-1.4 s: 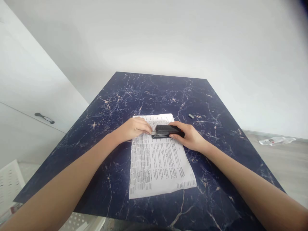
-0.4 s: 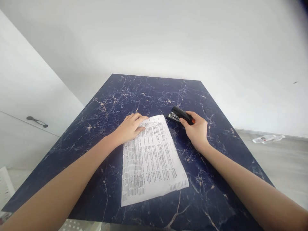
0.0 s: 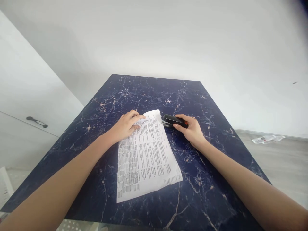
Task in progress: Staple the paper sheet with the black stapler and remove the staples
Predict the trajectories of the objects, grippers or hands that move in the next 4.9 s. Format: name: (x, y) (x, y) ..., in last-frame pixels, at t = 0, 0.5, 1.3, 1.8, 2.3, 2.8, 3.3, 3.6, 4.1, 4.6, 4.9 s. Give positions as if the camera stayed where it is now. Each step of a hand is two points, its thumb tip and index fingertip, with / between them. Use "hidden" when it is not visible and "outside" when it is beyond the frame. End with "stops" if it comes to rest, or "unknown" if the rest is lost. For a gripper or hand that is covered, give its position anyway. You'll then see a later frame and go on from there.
black stapler with orange button: (175, 121) (170, 122) (164, 121) (163, 130) (167, 154) (197, 150) (147, 139) (132, 141) (163, 142) (162, 140) (162, 138)
printed paper sheet: (145, 155) (144, 163) (145, 166) (145, 165) (158, 175) (187, 166) (136, 160) (124, 163) (151, 160) (152, 157) (152, 157)
left hand: (140, 126)/(146, 119) (143, 130)/(152, 125) (143, 129)/(152, 125) (141, 125)/(150, 120) (140, 121)/(146, 120) (136, 119)/(143, 119) (96, 101)/(104, 102) (87, 100)/(95, 100) (150, 140)/(155, 134) (150, 150)/(158, 134) (150, 150)/(157, 133)
right hand: (174, 125)/(173, 119) (175, 124)/(168, 115) (171, 127)/(162, 116) (165, 134)/(165, 125) (172, 161)/(166, 152) (194, 126)/(189, 119) (129, 125)/(131, 111) (116, 127)/(111, 116) (150, 125)/(147, 114) (163, 147)/(159, 138) (167, 139)/(158, 129)

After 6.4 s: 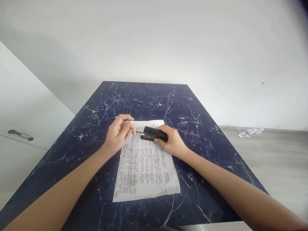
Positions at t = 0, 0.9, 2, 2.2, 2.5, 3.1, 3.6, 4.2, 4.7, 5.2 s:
small strip of staples: (118, 117) (118, 117) (134, 126) (138, 129) (138, 132) (139, 132) (139, 132) hidden hidden hidden
small strip of staples: hidden (175, 117) (182, 116) (181, 117) hidden hidden hidden hidden (182, 116) (182, 116)
left hand: (131, 123)/(134, 121) (116, 119)/(120, 114) (134, 127)/(136, 126) (137, 130)/(142, 128) (139, 133)/(143, 132) (137, 133)/(139, 132) (138, 133)/(139, 133) (137, 134)/(140, 132) (134, 134)/(135, 134) (145, 141)/(143, 135)
right hand: (156, 138)/(155, 131) (177, 119)/(174, 119) (182, 118)/(178, 112) (181, 119)/(176, 114) (180, 119)/(176, 116) (180, 119)/(176, 118) (180, 120)/(176, 118) (180, 120)/(176, 118) (167, 124)/(163, 122) (156, 139)/(151, 135)

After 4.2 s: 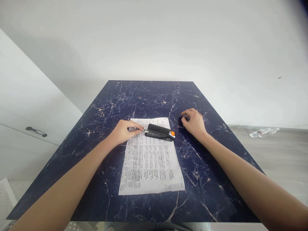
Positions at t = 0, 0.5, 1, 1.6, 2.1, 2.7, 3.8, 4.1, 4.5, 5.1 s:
black stapler with orange button: (160, 132) (160, 132) (158, 135) (167, 124) (176, 125) (174, 128) (180, 127) (172, 128) (161, 148) (189, 150)
printed paper sheet: (151, 155) (151, 155) (151, 155) (152, 164) (148, 163) (147, 162) (148, 163) (148, 163) (153, 167) (174, 151)
left hand: (141, 131)/(144, 130) (139, 132)/(139, 131) (149, 138)/(147, 132) (145, 130)/(148, 120) (144, 134)/(149, 127) (144, 133)/(150, 128) (144, 134)/(149, 129) (143, 129)/(146, 123) (133, 120)/(137, 118) (126, 115)/(132, 117)
right hand: (184, 118)/(181, 116) (171, 122)/(167, 120) (160, 136)/(155, 133) (167, 126)/(167, 122) (173, 127)/(172, 124) (172, 129)/(170, 126) (177, 131)/(183, 130) (168, 131)/(171, 129) (163, 152)/(152, 139) (183, 124)/(185, 112)

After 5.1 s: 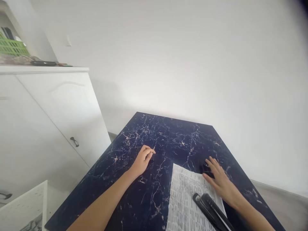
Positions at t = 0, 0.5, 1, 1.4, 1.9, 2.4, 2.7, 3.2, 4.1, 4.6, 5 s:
black stapler with orange button: (212, 212) (181, 189) (147, 172) (160, 181) (169, 178) (173, 174) (174, 175) (169, 175) (175, 171) stops
printed paper sheet: (193, 207) (166, 199) (134, 190) (147, 196) (159, 196) stops
small strip of staples: hidden hidden hidden hidden hidden hidden hidden hidden (173, 179) (191, 166) (200, 160)
small strip of staples: (209, 165) (209, 165) (209, 165) (209, 165) (209, 165) (209, 165) (209, 165) (209, 165) (209, 165) (180, 156) (162, 150)
left hand: (153, 152)/(156, 154) (132, 138)/(135, 140) (121, 137)/(123, 138) (134, 140)/(137, 143) (156, 186)/(161, 169) (161, 182)/(164, 165) (160, 185)/(163, 164) (162, 163)/(163, 161) (177, 188)/(182, 187) (146, 149)/(147, 140) (146, 149)/(148, 143)
right hand: (205, 175)/(207, 161) (167, 158)/(172, 148) (141, 149)/(142, 139) (150, 165)/(144, 159) (174, 184)/(173, 180) (185, 174)/(175, 165) (179, 179)/(173, 169) (179, 187)/(171, 182) (178, 188)/(175, 181) (204, 160)/(201, 159) (203, 160)/(202, 161)

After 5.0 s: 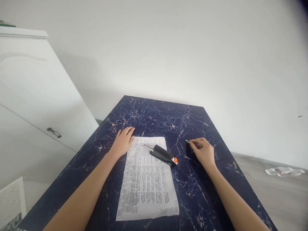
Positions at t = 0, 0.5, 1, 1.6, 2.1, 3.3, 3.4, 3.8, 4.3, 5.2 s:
black stapler with orange button: (164, 155) (164, 155) (165, 155) (165, 155) (164, 155) (163, 163) (164, 160) (184, 146) (179, 151) (178, 151)
printed paper sheet: (147, 176) (147, 176) (147, 176) (147, 176) (147, 176) (147, 176) (147, 176) (149, 180) (150, 180) (151, 182)
small strip of staples: (132, 129) (130, 130) (149, 147) (150, 148) hidden hidden hidden hidden hidden hidden
left hand: (133, 135)/(135, 128) (129, 133)/(132, 132) (150, 147)/(149, 146) (151, 148)/(151, 150) (152, 151)/(152, 150) (152, 157)/(153, 159) (152, 154)/(152, 154) (149, 150)/(153, 144) (149, 150)/(153, 144) (150, 151)/(154, 146)
right hand: (191, 142)/(190, 143) (190, 142)/(189, 143) (171, 158)/(169, 148) (167, 160)/(164, 150) (167, 160)/(164, 150) (166, 166)/(162, 159) (166, 163)/(163, 157) (185, 146)/(185, 141) (178, 154)/(176, 148) (179, 152)/(176, 145)

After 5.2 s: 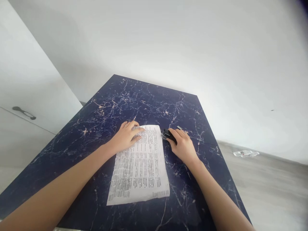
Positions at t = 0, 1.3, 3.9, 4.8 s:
black stapler with orange button: (169, 136) (184, 164) (151, 162) (151, 141)
left hand: (141, 136)/(145, 131) (131, 123)/(135, 123) unknown
right hand: (170, 137)/(168, 131) (189, 137)/(185, 130) (150, 147)/(151, 146) (163, 140)/(154, 133)

